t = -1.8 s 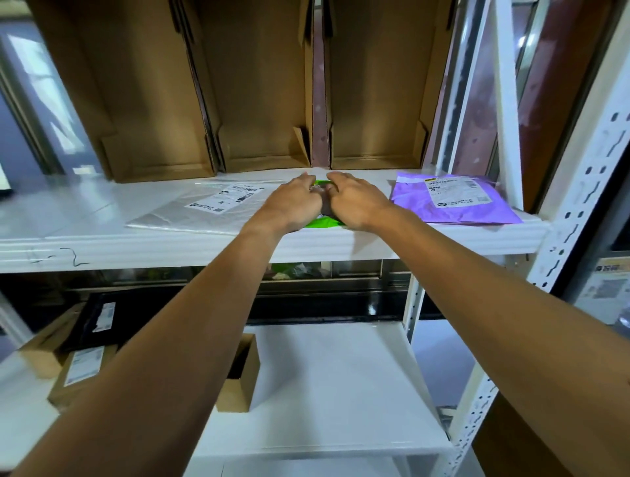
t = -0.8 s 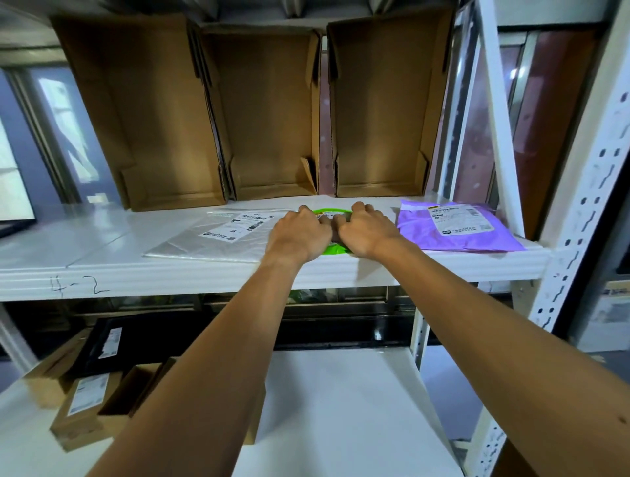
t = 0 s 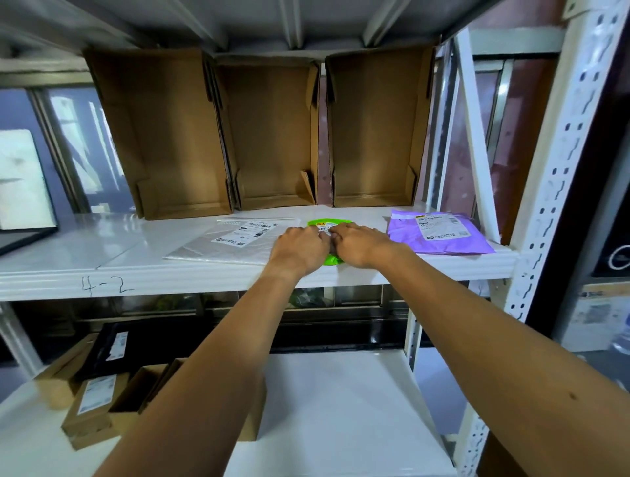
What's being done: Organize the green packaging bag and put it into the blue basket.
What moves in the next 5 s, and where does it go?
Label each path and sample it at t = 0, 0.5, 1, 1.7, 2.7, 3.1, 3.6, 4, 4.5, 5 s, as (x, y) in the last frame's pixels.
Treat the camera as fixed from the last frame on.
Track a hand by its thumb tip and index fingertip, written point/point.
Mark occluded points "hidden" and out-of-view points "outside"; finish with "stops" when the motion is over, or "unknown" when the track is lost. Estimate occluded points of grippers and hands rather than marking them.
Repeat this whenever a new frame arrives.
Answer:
green packaging bag: (331, 240) (334, 255) (342, 276) (365, 408) outside outside outside outside outside outside
left hand: (319, 225)/(314, 240) (326, 241)/(313, 232) (325, 258)/(302, 236) (344, 388)/(337, 370) outside outside outside outside outside outside
right hand: (332, 235)/(331, 231) (337, 243)/(333, 232) (348, 278)/(351, 245) (387, 385)/(385, 387) outside outside outside outside outside outside

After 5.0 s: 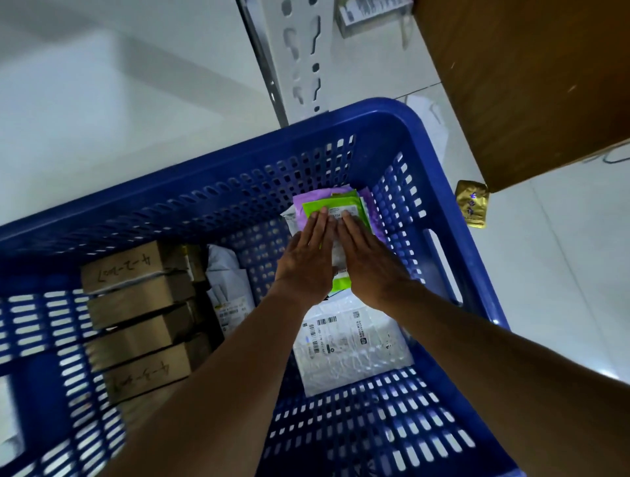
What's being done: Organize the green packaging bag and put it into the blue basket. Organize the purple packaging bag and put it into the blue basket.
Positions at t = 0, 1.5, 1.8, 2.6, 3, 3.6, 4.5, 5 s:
green packaging bag: (337, 242) (313, 250) (195, 427) (195, 427) (195, 427) hidden hidden hidden
left hand: (339, 260)/(329, 215) (251, 257)/(251, 199) (126, 277)/(136, 179) unknown
right hand: (360, 256)/(342, 218) (317, 262)/(290, 197) (206, 259)/(129, 133) unknown

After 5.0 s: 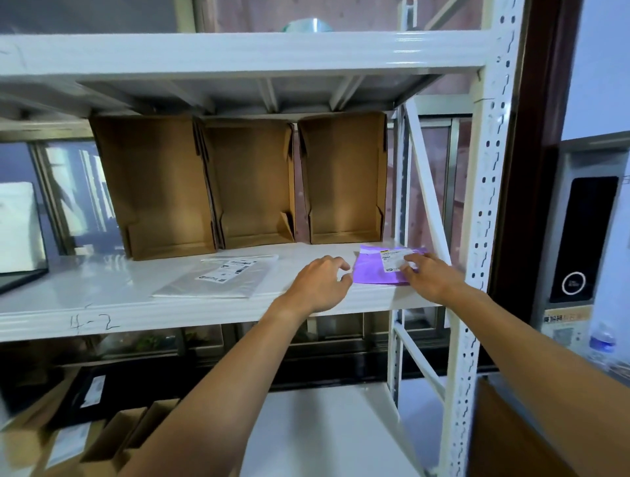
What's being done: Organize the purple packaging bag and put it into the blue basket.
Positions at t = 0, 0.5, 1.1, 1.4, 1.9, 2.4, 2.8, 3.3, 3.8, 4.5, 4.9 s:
purple packaging bag: (389, 265) (329, 265) (303, 270) (307, 272) (304, 272) (305, 272) (308, 272) (307, 275) (302, 273) stops
left hand: (351, 272)/(349, 264) (308, 269)/(308, 263) (292, 267)/(287, 280) (301, 261)/(289, 269) (296, 266)/(300, 254) (301, 267)/(299, 259) (301, 268)/(296, 260) (304, 267)/(290, 269) (303, 264)/(297, 252) (301, 268)/(298, 256) (295, 263)/(293, 247)
right hand: (403, 263)/(405, 257) (342, 273)/(343, 263) (309, 267)/(320, 265) (308, 257)/(320, 259) (300, 263)/(298, 258) (300, 265)/(303, 253) (304, 262)/(303, 256) (306, 268)/(309, 266) (297, 252)/(300, 244) (301, 252)/(298, 256) (300, 255)/(300, 248)

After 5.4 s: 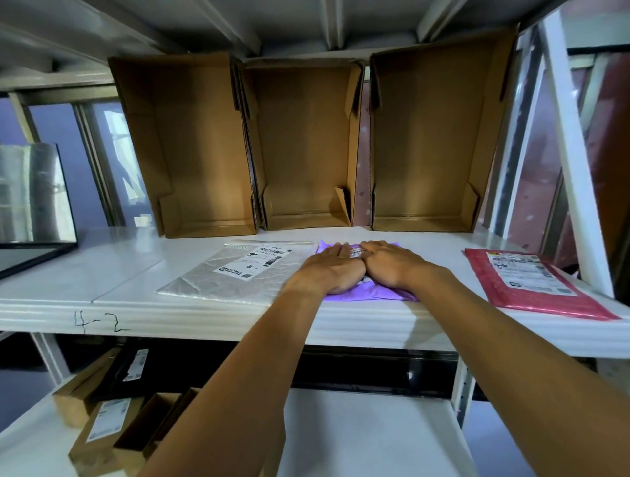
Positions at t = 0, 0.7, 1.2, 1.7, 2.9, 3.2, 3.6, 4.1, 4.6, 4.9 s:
purple packaging bag: (361, 270) (368, 270) (365, 269) (361, 280) (370, 322) (377, 343) (395, 389) outside outside outside
left hand: (359, 264)/(350, 243) (363, 258)/(338, 246) (375, 258)/(372, 260) (376, 287)/(370, 262) (320, 319)/(315, 327) (332, 346)/(340, 348) (346, 391)/(355, 383) outside outside outside
right hand: (362, 253)/(359, 246) (382, 259)/(376, 253) (381, 255)/(381, 242) (380, 268)/(376, 263) (394, 304)/(386, 280) (410, 326)/(394, 293) (460, 393)/(448, 399) outside outside outside

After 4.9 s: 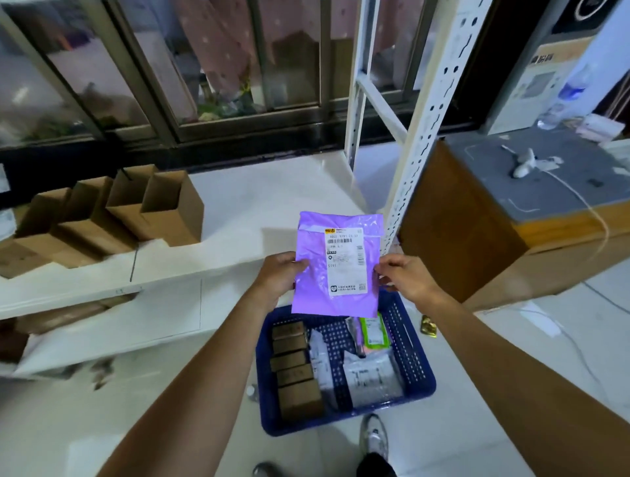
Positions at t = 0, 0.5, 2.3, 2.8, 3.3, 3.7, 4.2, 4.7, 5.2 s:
purple packaging bag: (338, 264) (360, 311) (376, 369) (377, 372) (371, 375) stops
left hand: (307, 264)/(313, 261) (331, 312)/(338, 309) (365, 356)/(368, 352) (367, 363)/(369, 354) (370, 385)/(370, 366) (364, 391)/(358, 370) (355, 380)/(354, 361) (341, 341)/(335, 330) (323, 307)/(325, 314)
right hand: (381, 269)/(374, 272) (391, 316)/(386, 316) (380, 379)/(380, 382) (374, 381)/(373, 385) (386, 385)/(381, 365) (388, 399)/(383, 372) (377, 382)/(379, 362) (359, 346)/(367, 342) (347, 313)/(356, 322)

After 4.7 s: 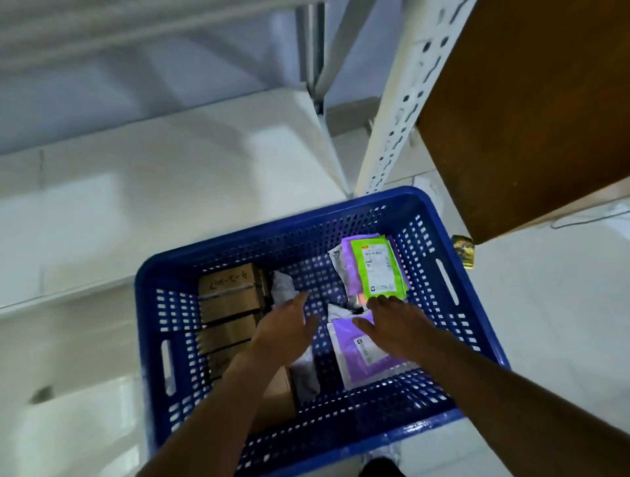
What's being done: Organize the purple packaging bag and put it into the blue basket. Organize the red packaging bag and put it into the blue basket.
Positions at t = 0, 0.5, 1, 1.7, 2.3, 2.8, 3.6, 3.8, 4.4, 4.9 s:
left hand: (316, 311)/(305, 286) (224, 261)/(241, 283) unknown
right hand: (355, 317)/(371, 305) (319, 274)/(349, 299) unknown

